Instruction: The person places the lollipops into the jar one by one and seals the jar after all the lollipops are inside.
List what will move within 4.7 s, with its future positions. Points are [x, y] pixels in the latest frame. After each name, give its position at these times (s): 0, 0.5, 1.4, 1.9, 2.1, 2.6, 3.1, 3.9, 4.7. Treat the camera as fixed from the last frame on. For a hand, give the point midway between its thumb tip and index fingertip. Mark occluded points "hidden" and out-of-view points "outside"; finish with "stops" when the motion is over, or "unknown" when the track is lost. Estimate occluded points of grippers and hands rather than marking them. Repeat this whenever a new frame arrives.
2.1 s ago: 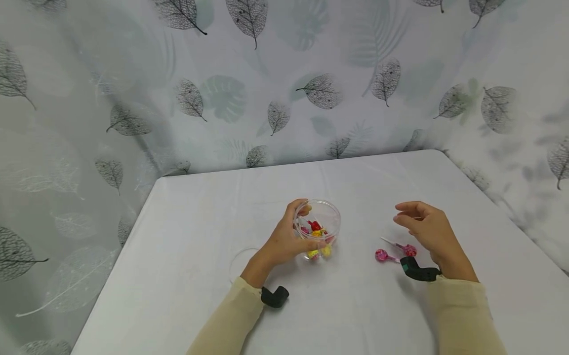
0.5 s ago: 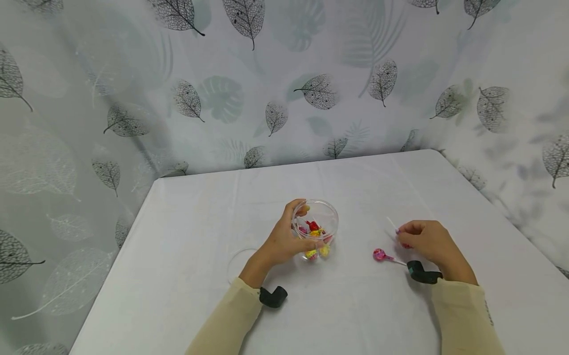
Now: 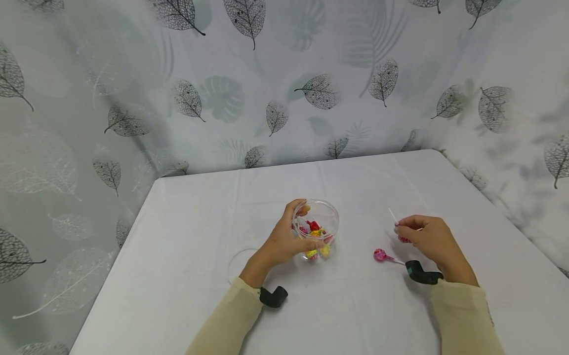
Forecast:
pink lollipop: [402, 235] [401, 232] [394, 227] [380, 221] [372, 219] [354, 219] [340, 219] hidden hidden
right hand: [397, 228] [396, 224] [390, 218] [377, 212] [369, 210] [352, 211] [337, 211] [336, 210] [350, 214]

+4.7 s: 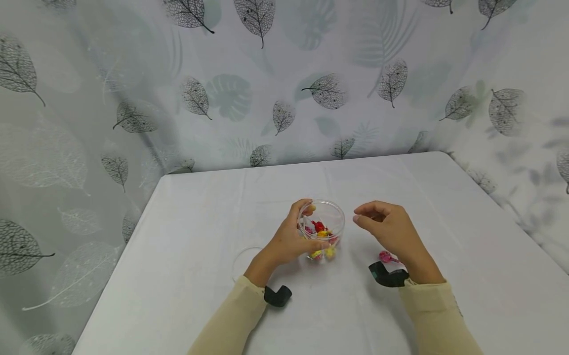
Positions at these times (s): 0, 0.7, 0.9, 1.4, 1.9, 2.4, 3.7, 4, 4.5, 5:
pink lollipop: [387, 257] [387, 257] [387, 257] [386, 257] [387, 254] [387, 251] [379, 236] [375, 231] [363, 222] [349, 217]
right hand: [357, 215] [378, 232] [384, 239] [389, 257] [392, 255] [395, 252] [385, 237] [382, 232] [372, 223] [358, 218]

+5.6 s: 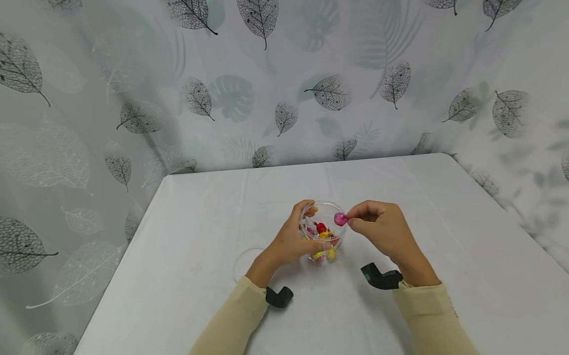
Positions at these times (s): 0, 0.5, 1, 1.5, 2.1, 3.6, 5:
clear round jar lid: [254, 266] [254, 266] [254, 266] [254, 266] [254, 266] [277, 247] [275, 206]
left hand: [325, 221] [324, 222] [324, 221] [324, 221] [295, 238] [290, 246] [280, 204]
right hand: [350, 220] [348, 215] [350, 215] [348, 216] [348, 213] [340, 197] [340, 199]

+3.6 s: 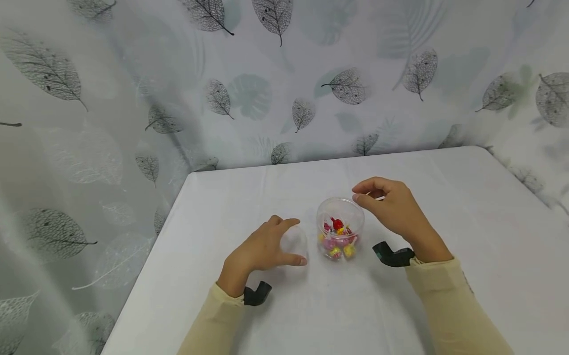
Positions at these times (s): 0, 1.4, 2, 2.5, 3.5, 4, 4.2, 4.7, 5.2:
clear round jar lid: [291, 244] [288, 203] [307, 200] [330, 209] [339, 214] stops
left hand: [305, 243] [294, 201] [307, 203] [327, 218] [337, 218] stops
right hand: [356, 194] [355, 196] [350, 199] [351, 198] [354, 206] [345, 219] [345, 221] [338, 221] [337, 220]

